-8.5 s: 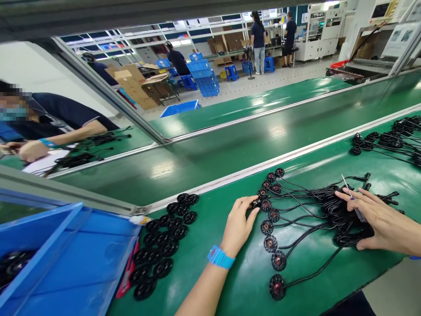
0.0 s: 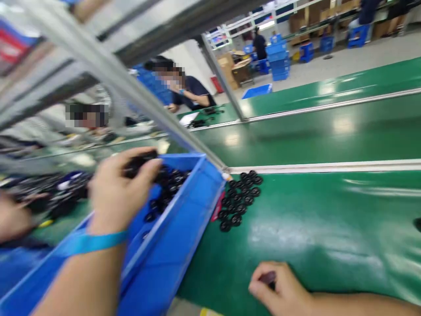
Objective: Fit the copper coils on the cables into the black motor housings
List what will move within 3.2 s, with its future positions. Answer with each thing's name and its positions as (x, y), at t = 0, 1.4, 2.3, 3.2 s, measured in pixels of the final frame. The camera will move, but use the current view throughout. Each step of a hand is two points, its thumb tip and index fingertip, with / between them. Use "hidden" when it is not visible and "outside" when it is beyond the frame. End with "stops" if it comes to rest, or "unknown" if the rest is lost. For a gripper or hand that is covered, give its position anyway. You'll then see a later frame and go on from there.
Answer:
handful of black motor housings: hidden (280, 232) (272, 235) (277, 233)
right hand: (247, 286)/(252, 290) (288, 217)/(283, 210) (279, 226)/(271, 219) (272, 200)/(272, 195)

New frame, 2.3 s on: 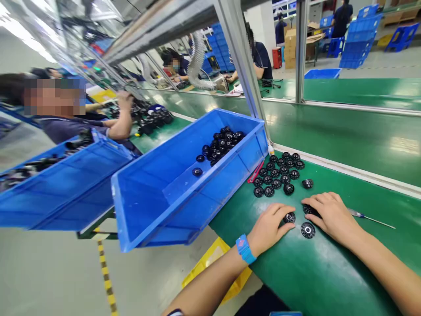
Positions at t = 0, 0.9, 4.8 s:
left hand: (296, 227)/(296, 213) (292, 213)/(291, 207) (328, 245)/(329, 227)
right hand: (308, 214)/(303, 204) (309, 188)/(309, 184) unknown

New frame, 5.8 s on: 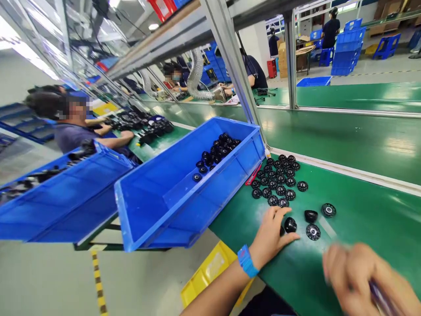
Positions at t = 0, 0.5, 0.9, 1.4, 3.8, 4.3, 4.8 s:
small screwdriver: (382, 297) (320, 216) (348, 210) (344, 216) hidden hidden (410, 250)
single black cable with copper coil: hidden hidden hidden hidden (381, 239) (343, 230) (348, 237)
round black motor housing: (290, 226) (280, 219) (271, 215) (267, 223) hidden hidden (343, 233)
left hand: (300, 238)/(292, 213) (289, 216)/(284, 224) (279, 214)/(275, 210) (287, 254)/(277, 221) unknown
right hand: (321, 302)/(308, 271) (309, 211)/(316, 216) (329, 213)/(344, 213) (329, 215)/(339, 217) (402, 263)/(409, 251) (372, 235)/(377, 225) (370, 250)/(364, 247)

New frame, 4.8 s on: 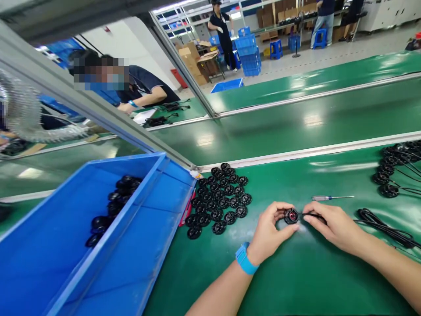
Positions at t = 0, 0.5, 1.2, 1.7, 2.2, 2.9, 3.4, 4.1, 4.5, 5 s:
single black cable with copper coil: (291, 216) (298, 220) (303, 226) (303, 225) (302, 228) (301, 227) (301, 225) (301, 221) stops
round black motor housing: (287, 215) (292, 219) (297, 223) (297, 220) (299, 225) (298, 225) (297, 222) (296, 216) stops
left hand: (299, 225)/(291, 207) (301, 237)/(294, 212) (299, 238)/(304, 215) (296, 229)/(305, 215) (293, 219)/(311, 224) (295, 218)/(309, 226) (294, 220)/(304, 217) (294, 221)/(301, 208) (301, 225)/(300, 210) (301, 223)/(298, 213)
right hand: (306, 217)/(304, 216) (320, 231)/(315, 226) (319, 231)/(313, 228) (316, 229)/(315, 227) (319, 238)/(303, 227) (315, 238)/(301, 225) (311, 238)/(304, 225) (317, 229)/(314, 228) (315, 231)/(311, 228) (310, 228)/(308, 227)

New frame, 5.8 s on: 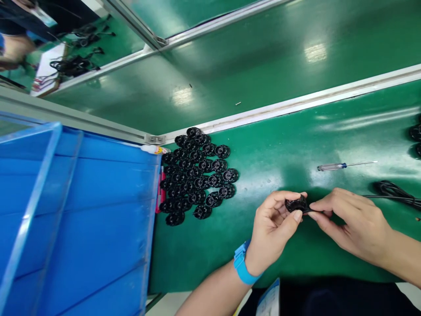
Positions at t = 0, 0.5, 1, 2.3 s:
left hand: (303, 213)/(301, 201) (303, 214)/(298, 200) (302, 210)/(298, 199) (304, 213)/(301, 188)

